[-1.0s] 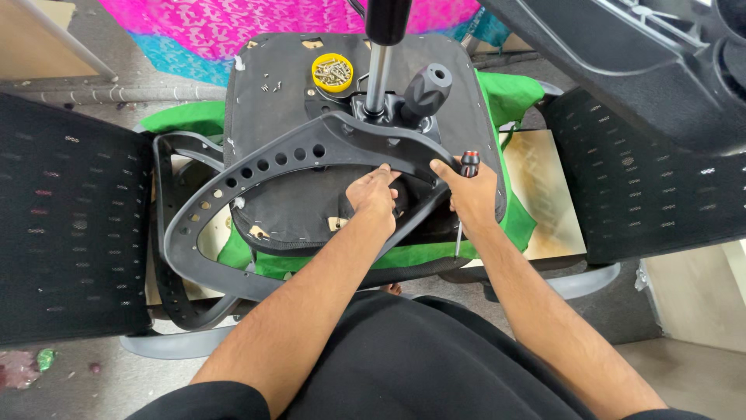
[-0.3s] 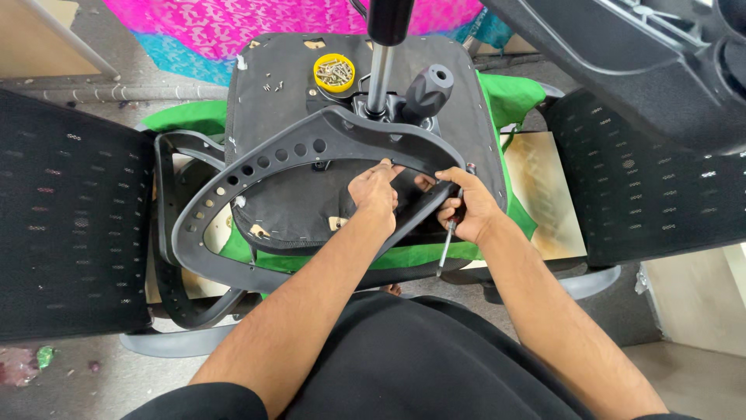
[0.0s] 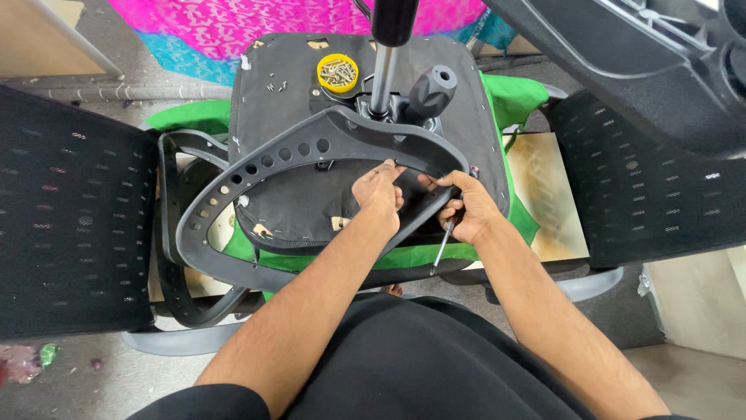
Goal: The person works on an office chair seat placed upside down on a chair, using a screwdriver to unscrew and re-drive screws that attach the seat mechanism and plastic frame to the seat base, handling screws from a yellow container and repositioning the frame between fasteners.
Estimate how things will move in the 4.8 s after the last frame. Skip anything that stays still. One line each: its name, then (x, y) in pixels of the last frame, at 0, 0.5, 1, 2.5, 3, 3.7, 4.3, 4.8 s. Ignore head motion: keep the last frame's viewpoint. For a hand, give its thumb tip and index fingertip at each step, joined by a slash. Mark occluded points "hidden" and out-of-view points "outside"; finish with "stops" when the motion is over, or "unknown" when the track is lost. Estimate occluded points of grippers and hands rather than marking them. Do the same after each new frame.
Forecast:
left hand: (391, 161)/(399, 165) (394, 162)/(402, 168) (389, 154)/(398, 168) (391, 156)/(400, 169) (391, 156)/(397, 168) (388, 154)/(392, 166) (361, 153)/(370, 164) (315, 156)/(335, 162)
right hand: (441, 180)/(434, 178) (444, 186)/(441, 181) (445, 183)/(444, 179) (450, 188)/(454, 187) (448, 187)/(456, 185) (446, 179)/(448, 178) (445, 179)/(456, 183) (445, 182)/(465, 187)

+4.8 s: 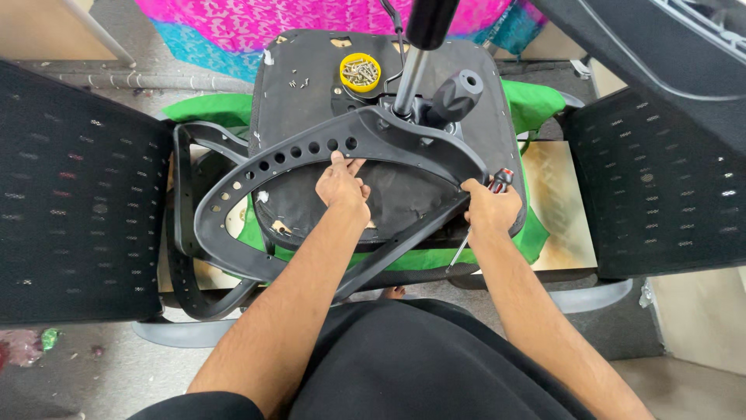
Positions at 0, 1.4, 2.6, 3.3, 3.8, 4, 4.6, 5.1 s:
red and black screwdriver: (480, 215) (375, 144) (375, 142) (374, 151) (375, 150) (375, 149) (382, 167) (382, 166)
right hand: (464, 185)/(483, 191) (376, 147)/(391, 120) (376, 146)/(392, 119) (378, 158)/(390, 129) (382, 154)/(395, 130) (377, 153)/(392, 128) (379, 174)/(380, 155) (379, 173)/(382, 156)

